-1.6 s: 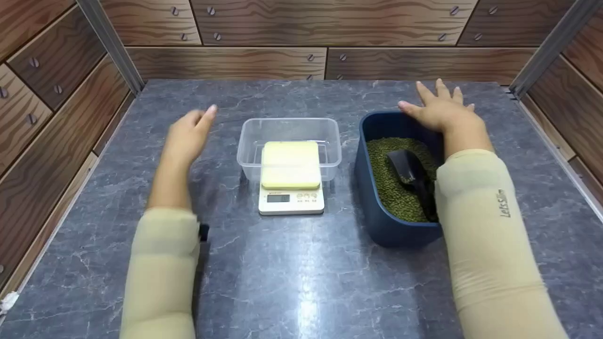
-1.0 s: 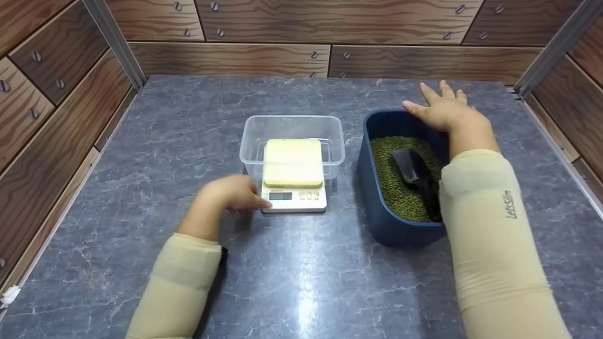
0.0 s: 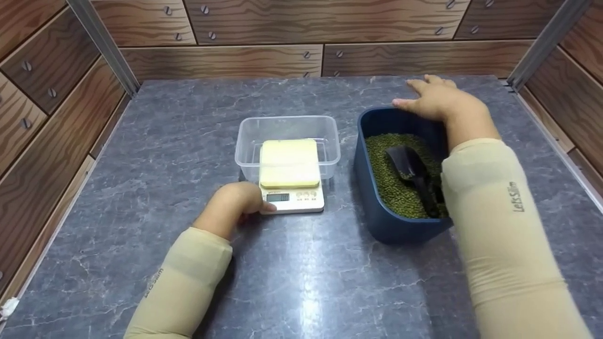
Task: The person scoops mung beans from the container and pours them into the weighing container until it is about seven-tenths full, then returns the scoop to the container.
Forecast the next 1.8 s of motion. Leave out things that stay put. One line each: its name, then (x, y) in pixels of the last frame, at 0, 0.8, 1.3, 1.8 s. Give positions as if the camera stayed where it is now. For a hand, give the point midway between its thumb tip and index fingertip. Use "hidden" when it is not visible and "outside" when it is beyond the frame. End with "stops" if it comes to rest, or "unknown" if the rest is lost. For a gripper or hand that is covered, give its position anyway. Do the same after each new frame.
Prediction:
right hand: (405, 97) (406, 168) (396, 166) unknown

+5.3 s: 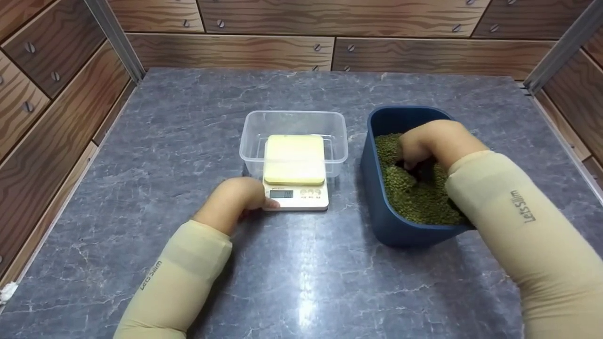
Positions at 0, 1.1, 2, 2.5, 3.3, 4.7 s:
black plastic scoop: (407, 176) (411, 166) (411, 151) (409, 143) (388, 125) (334, 128)
right hand: (418, 175) (427, 166) (426, 156) (428, 142) (408, 128) (359, 122)

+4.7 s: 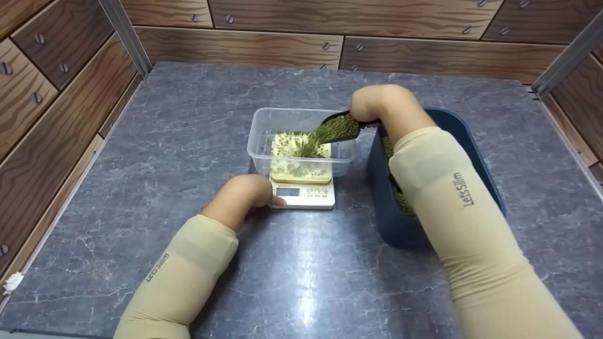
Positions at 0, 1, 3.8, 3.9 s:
black plastic scoop: (343, 127) (334, 136) hidden (413, 172)
right hand: (369, 122) (354, 128) unknown

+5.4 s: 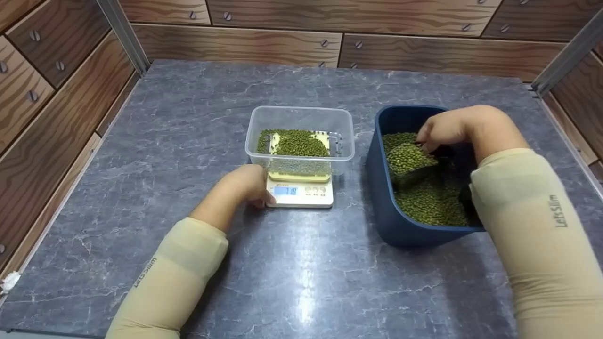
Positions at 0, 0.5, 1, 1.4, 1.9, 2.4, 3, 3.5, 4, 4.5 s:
black plastic scoop: hidden (417, 153) (417, 146) (412, 136) (384, 120) (353, 112) (343, 120) (333, 126) (327, 128) (331, 124)

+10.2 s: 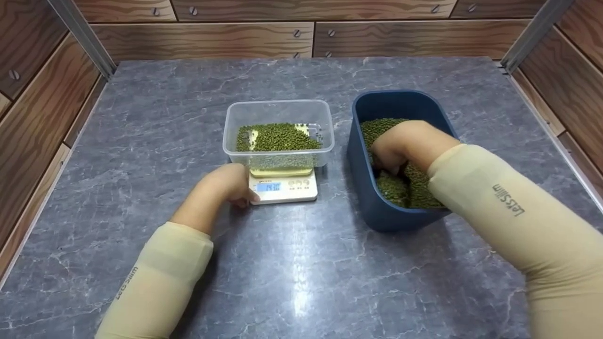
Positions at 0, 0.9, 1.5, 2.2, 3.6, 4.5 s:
black plastic scoop: hidden (397, 166) (401, 158) (407, 146) (409, 118) (394, 102)

